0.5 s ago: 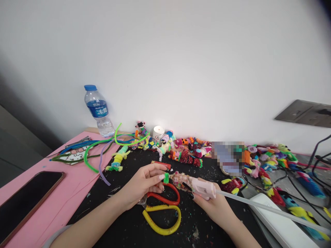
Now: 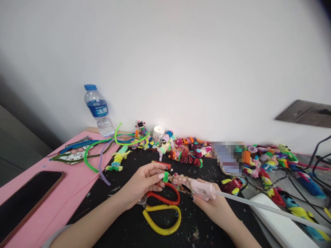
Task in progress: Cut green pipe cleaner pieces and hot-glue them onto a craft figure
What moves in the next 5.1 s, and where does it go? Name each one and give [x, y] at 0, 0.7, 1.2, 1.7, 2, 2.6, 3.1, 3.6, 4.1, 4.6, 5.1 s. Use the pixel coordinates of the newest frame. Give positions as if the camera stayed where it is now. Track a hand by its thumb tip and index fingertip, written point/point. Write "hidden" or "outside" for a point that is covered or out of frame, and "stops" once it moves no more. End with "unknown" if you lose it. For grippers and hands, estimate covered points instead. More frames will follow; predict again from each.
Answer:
pink hot glue gun: [197, 187] [196, 188] [197, 187] [197, 187] [198, 186] [200, 183] [192, 184] [186, 183] stops
green pipe cleaner craft figure: [165, 177] [166, 176] [165, 177] [166, 177] [166, 179] [166, 180] [165, 176] [165, 175] [165, 175] [165, 176] [171, 183]
short green pipe cleaner piece: hidden hidden hidden hidden hidden [199, 201] [199, 201] [199, 201] [199, 201] [197, 196] [183, 188]
left hand: [165, 174]/[167, 168] [164, 174]/[167, 167] [164, 174]/[166, 167] [165, 175]/[167, 168] [165, 176]/[167, 169] [165, 177]/[167, 170] [164, 173]/[166, 166] [164, 172]/[166, 166] [163, 173]/[166, 167] [164, 173]/[166, 166] [170, 181]/[170, 174]
right hand: [193, 194]/[195, 199] [192, 195]/[195, 200] [194, 194]/[195, 198] [193, 194]/[193, 197] [193, 193]/[194, 197] [196, 189]/[194, 189] [200, 190]/[193, 180] [202, 189]/[194, 172] [207, 200]/[199, 199] [202, 197]/[197, 198] [189, 192]/[184, 187]

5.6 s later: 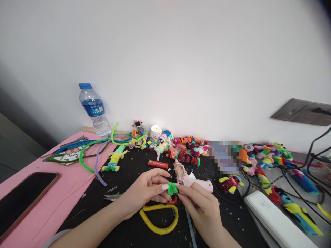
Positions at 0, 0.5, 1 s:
right hand: [182, 193]/[175, 187] [180, 194]/[175, 185] [179, 200]/[173, 186]

